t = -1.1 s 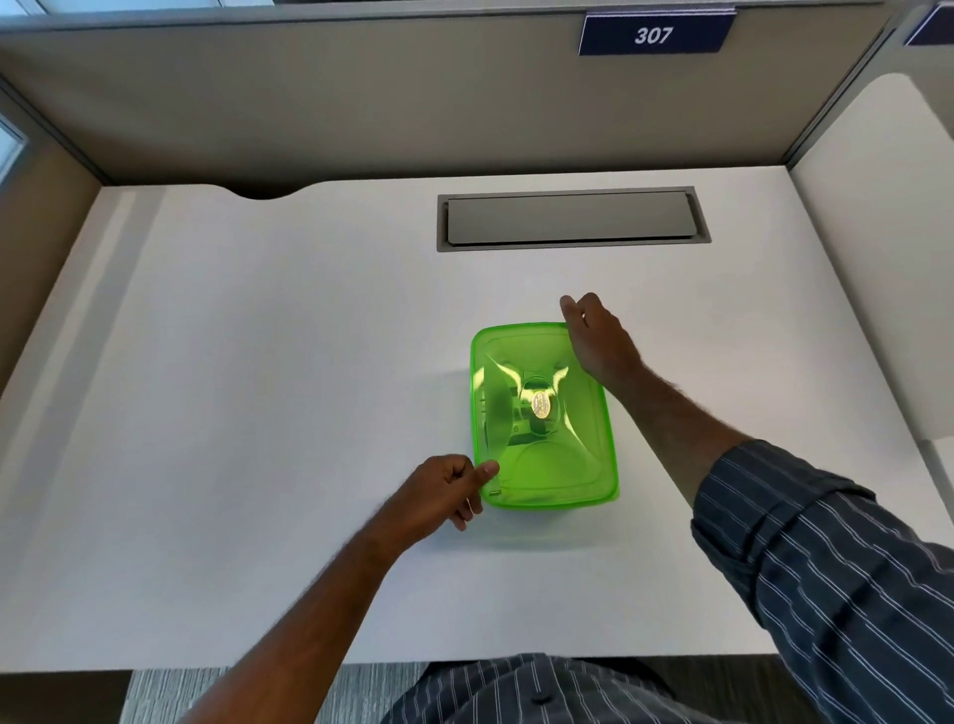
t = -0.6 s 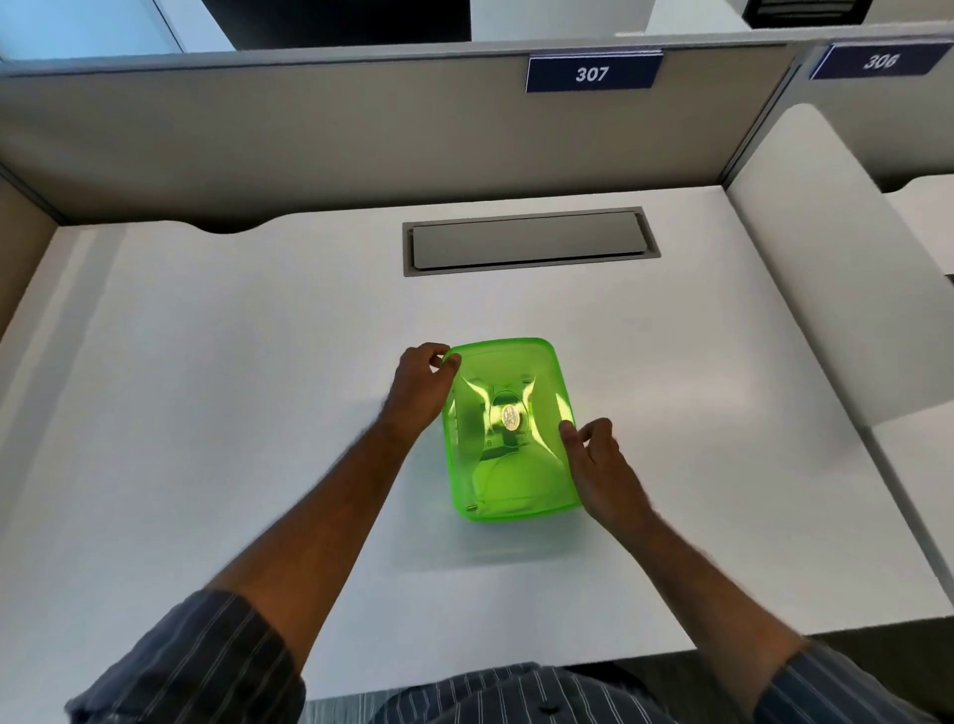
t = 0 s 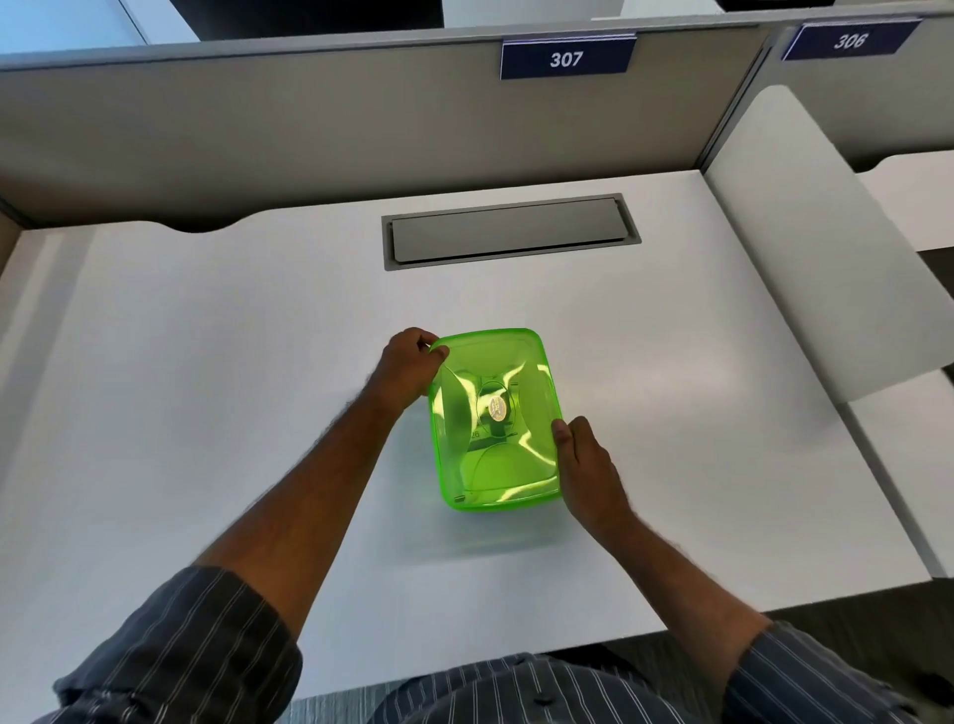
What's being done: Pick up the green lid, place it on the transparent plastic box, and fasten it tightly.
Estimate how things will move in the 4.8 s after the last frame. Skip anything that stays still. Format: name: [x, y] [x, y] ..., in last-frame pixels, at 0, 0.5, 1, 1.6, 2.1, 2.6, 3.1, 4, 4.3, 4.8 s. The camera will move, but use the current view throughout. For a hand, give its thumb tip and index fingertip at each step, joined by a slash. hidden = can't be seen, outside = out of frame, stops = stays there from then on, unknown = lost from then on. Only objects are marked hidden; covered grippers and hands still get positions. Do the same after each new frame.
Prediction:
transparent plastic box with green lid: [496, 418] [491, 434] [490, 452] [502, 469] [501, 469] [501, 470] [500, 470] [468, 316] [457, 290] [452, 275]
left hand: [442, 349]/[437, 346] [524, 392]/[525, 362] [502, 390]/[481, 378] [494, 405]/[465, 405] [491, 403]/[463, 405] [429, 433]/[408, 419] [415, 461]/[402, 468] [391, 315]/[377, 325] [386, 287]/[371, 298] [385, 272]/[373, 278]
right hand: [557, 424]/[569, 452] [546, 413]/[567, 434] [530, 385]/[547, 403] [535, 371]/[547, 398] [536, 370]/[554, 398] [566, 409]/[588, 431] [573, 442]/[597, 464] [534, 298]/[545, 302] [518, 273]/[531, 277] [511, 261]/[524, 267]

